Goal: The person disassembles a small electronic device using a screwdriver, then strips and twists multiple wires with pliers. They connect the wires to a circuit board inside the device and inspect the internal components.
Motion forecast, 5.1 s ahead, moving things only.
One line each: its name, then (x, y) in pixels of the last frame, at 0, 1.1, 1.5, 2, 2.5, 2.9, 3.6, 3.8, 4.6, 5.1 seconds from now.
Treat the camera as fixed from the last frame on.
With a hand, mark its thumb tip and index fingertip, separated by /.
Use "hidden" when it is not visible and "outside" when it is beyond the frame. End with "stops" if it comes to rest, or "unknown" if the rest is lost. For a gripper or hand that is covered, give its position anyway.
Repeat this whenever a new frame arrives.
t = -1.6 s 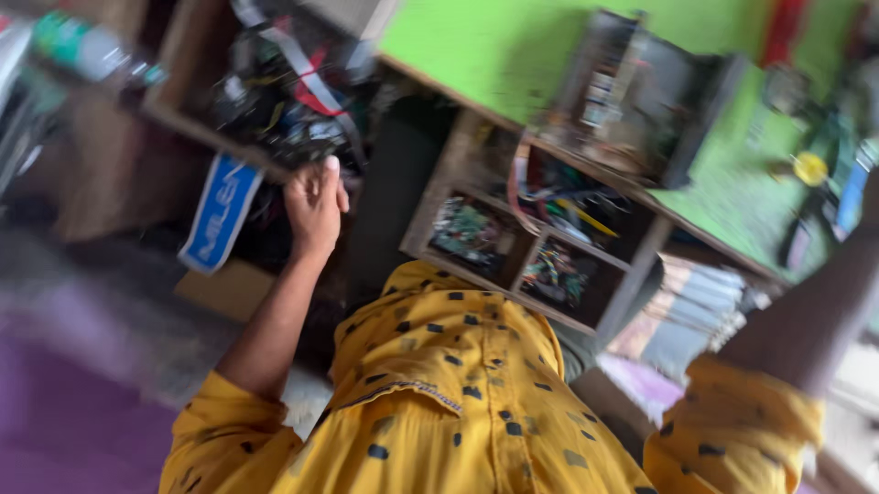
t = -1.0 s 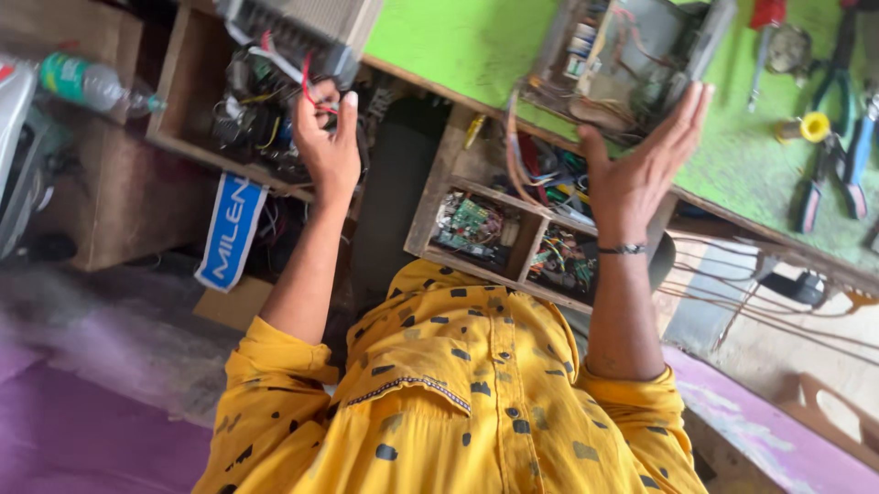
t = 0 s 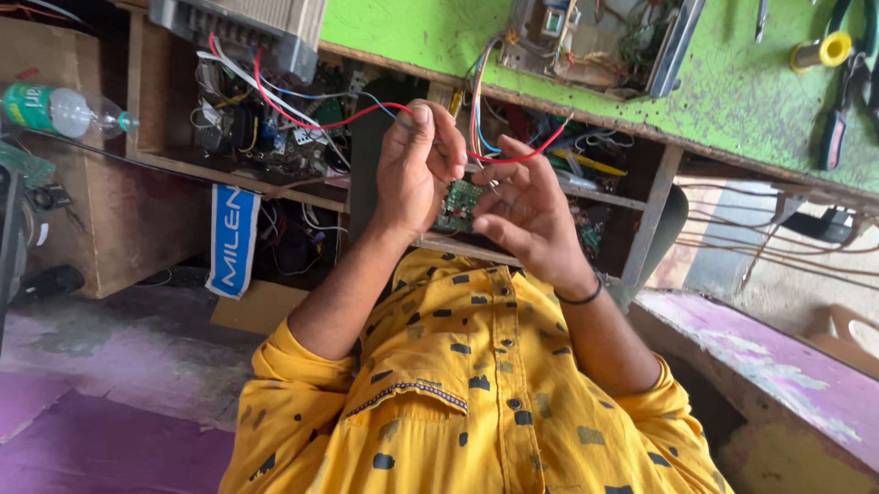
red wire: (323, 126) (321, 129) (292, 114) (303, 146) (276, 133) (287, 138) (283, 147) (275, 133) (333, 118) (288, 144)
blue wire: (485, 141) (489, 187) (559, 109) (474, 140) (435, 211) (438, 196) (485, 195) (503, 142) (491, 161) (484, 172)
thin grey wire: hidden hidden hidden hidden (415, 187) (420, 230) (408, 230) (409, 86) (450, 57) hidden
bundle of cream and pink wires: (475, 110) (513, 128) (567, 94) (489, 137) (470, 131) stops
left hand: (418, 112)/(446, 129) (488, 132)/(466, 121) (441, 135)/(425, 136) (486, 164)/(484, 182) (401, 83)/(408, 122) (399, 120)/(407, 152) (415, 143)/(414, 168) (415, 141)/(396, 130) (486, 131)/(453, 85) (393, 160)/(398, 158)
right hand: (484, 210)/(497, 145) (522, 177)/(501, 178) (620, 136)/(606, 129) (502, 201)/(499, 201) (622, 249)/(610, 244) (474, 262)/(477, 243) (629, 218)/(634, 218) (654, 210)/(656, 212) (532, 181)/(543, 166) (568, 228)/(567, 221)

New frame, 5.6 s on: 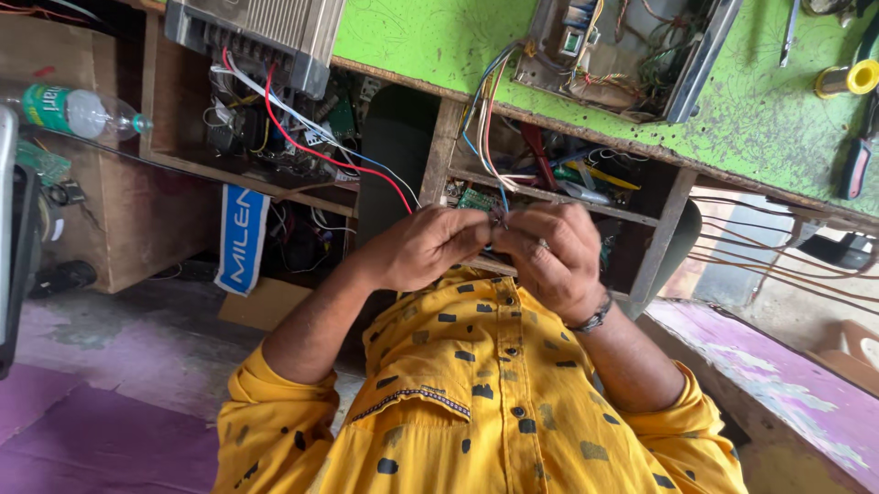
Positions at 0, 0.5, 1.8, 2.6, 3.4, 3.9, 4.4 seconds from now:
red wire: (336, 163) (334, 164) (340, 173) (304, 156) (340, 163) (303, 146) (312, 156)
blue wire: (474, 148) (477, 161) (465, 164) (447, 120) (438, 123) (468, 130) (482, 139)
bundle of cream and pink wires: (486, 137) (486, 137) (486, 137) (490, 86) (490, 83) (484, 127) (498, 143)
left hand: (487, 231)/(472, 243) (472, 262)/(451, 246) (462, 258)/(467, 241) (397, 206)/(400, 202) (453, 235)/(455, 239) (376, 186)/(393, 199) (438, 189)/(449, 200)
right hand: (508, 228)/(506, 226) (483, 249)/(486, 244) (480, 262)/(487, 255) (430, 141)/(452, 108) (494, 102)/(456, 131) (475, 206)/(467, 196) (514, 201)/(502, 197)

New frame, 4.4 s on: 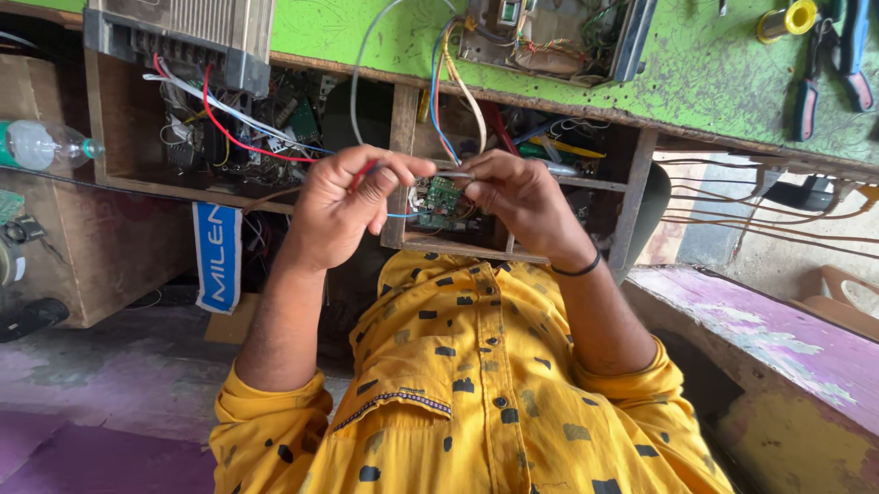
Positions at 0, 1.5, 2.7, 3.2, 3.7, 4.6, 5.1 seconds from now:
red wire: (261, 152) (293, 183) (278, 168) (269, 163) (282, 166) (288, 163) (248, 140)
blue wire: (434, 117) (385, 161) (392, 121) (386, 115) (388, 120) (390, 117) (405, 82)
thin grey wire: (356, 75) hidden (430, 219) (421, 177) (411, 128) (412, 125) hidden
blue-handled wire stripper: (857, 30) (857, 30) (857, 30) (857, 30) (791, 164) (473, 230) (753, 141)
left hand: (397, 172)/(411, 183) (427, 243)/(420, 226) (406, 234)/(408, 232) (418, 224)/(413, 225) (441, 223)/(442, 219) (461, 215)/(465, 206) (413, 150)/(424, 135)
right hand: (477, 177)/(465, 175) (445, 257)/(436, 245) (574, 238)/(577, 233) (863, 35)/outside (755, 163)/(822, 128) (469, 255)/(475, 209) (693, 142)/(740, 116)

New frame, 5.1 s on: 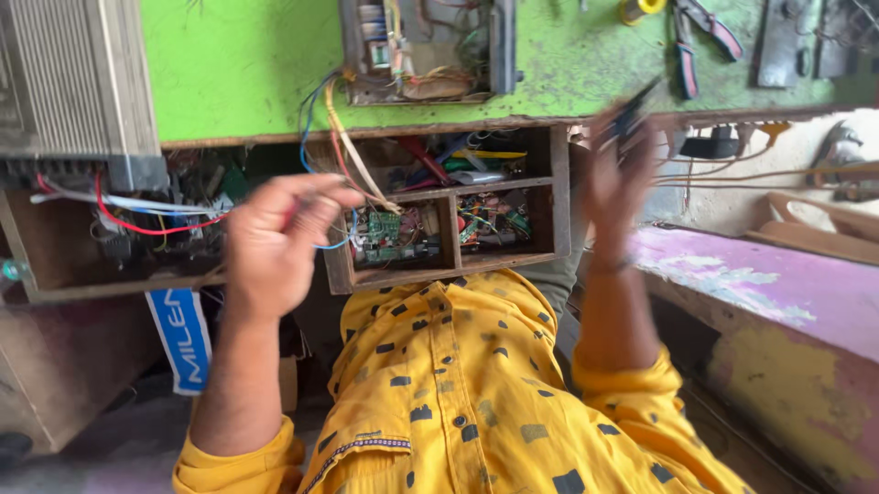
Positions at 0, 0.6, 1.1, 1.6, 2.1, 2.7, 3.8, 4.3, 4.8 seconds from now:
red wire: (158, 232) (189, 235) (189, 240) (199, 235) (204, 231) (193, 240) (196, 242) (198, 240) (206, 239)
blue wire: (305, 137) (270, 151) (252, 179) (271, 167) (267, 167) (276, 167) (262, 174) (257, 181) (268, 173)
blue-handled wire stripper: (629, 121) outside stops
pink and black handled pliers: (698, 38) (689, 9) (708, 101) (434, 229) (433, 233) (426, 250) (599, 98) (624, 54) (624, 54)
left hand: (330, 198)/(338, 181) (380, 188)/(383, 183) (394, 194)/(397, 191) (406, 205)/(398, 205) (404, 207)/(393, 210) (381, 212)/(385, 220) (371, 207)/(396, 213) (396, 219)/(407, 207) (390, 226)/(393, 228)
right hand: (592, 125)/(627, 92) (687, 61)/(720, 18) (727, 71)/(733, 55) (429, 244)/(420, 193) (439, 252)/(434, 236) (445, 290)/(402, 256) (570, 104)/(598, 84) (489, 159)/(489, 146) (497, 167)/(490, 177)

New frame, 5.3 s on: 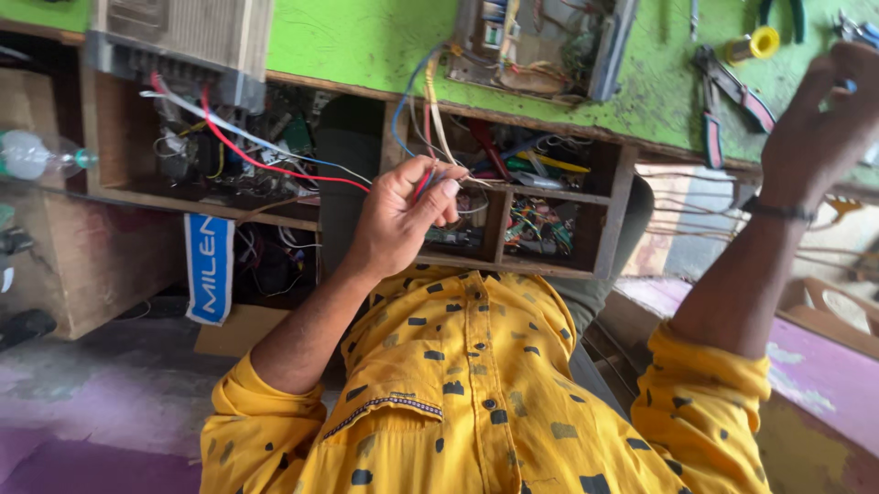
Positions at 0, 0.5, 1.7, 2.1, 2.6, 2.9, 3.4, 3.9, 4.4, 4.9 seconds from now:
red wire: (288, 173) (284, 175) (289, 170) (271, 169) (262, 175) (283, 193) stops
blue wire: (394, 123) (380, 121) (367, 131) (360, 130) (352, 139) (347, 132) (347, 132) (347, 132) (394, 100) (395, 121)
thin grey wire: (413, 123) hidden (463, 199) (448, 213) hidden hidden hidden hidden (414, 74) (421, 87)
bundle of cream and pink wires: (435, 123) (435, 123) (435, 123) (435, 123) (430, 131) (413, 131) (420, 126) (421, 131) (479, 116) (467, 134)
left hand: (451, 185)/(464, 179) (457, 191)/(461, 187) (451, 228)/(450, 215) (433, 252)/(436, 241) (392, 256)/(388, 249) (392, 298)/(371, 252) (436, 143)/(438, 124) (426, 137)/(426, 135) (388, 99)/(404, 108) (396, 127)/(401, 171)
right hand: (829, 61)/(835, 44) (478, 174)/(469, 174) (470, 228)/(475, 214) (444, 265)/(453, 252) (437, 206)/(446, 177) (420, 192)/(423, 191) (457, 147)/(458, 123) (421, 165)/(419, 150) (491, 142)/(487, 135) (479, 179)/(471, 172)

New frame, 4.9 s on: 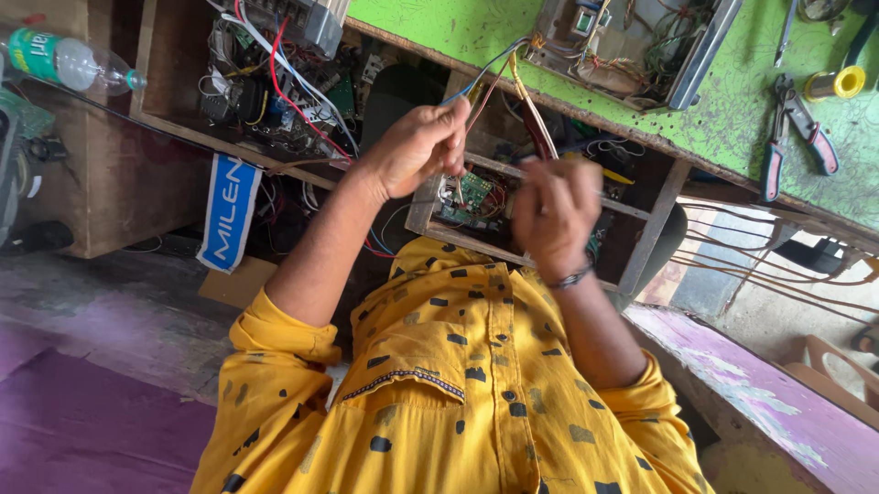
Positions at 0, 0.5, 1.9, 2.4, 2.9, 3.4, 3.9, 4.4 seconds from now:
blue wire: (460, 93) (415, 130) stops
thin grey wire: (488, 66) (512, 96) (487, 136) (487, 136) (487, 136) (487, 136) (487, 136) hidden
bundle of cream and pink wires: (536, 117) (551, 82) (541, 123) (529, 122) stops
brown twin cable: (295, 165) (295, 165) (287, 154) (266, 185) (169, 234) (127, 174) (164, 293) (187, 271)
left hand: (455, 101)/(450, 147) (498, 175)/(513, 172) (313, 150)/(309, 146) (243, 192)/(247, 198) (89, 217)/(100, 237) (289, 272)/(263, 233) outside outside
right hand: (532, 167)/(526, 159) (504, 115)/(497, 124) (564, 198)/(571, 209) (495, 241)/(498, 222) (270, 307)/(250, 285) (119, 205)/(112, 220) (309, 451)/(248, 479) (319, 428)/(332, 397)

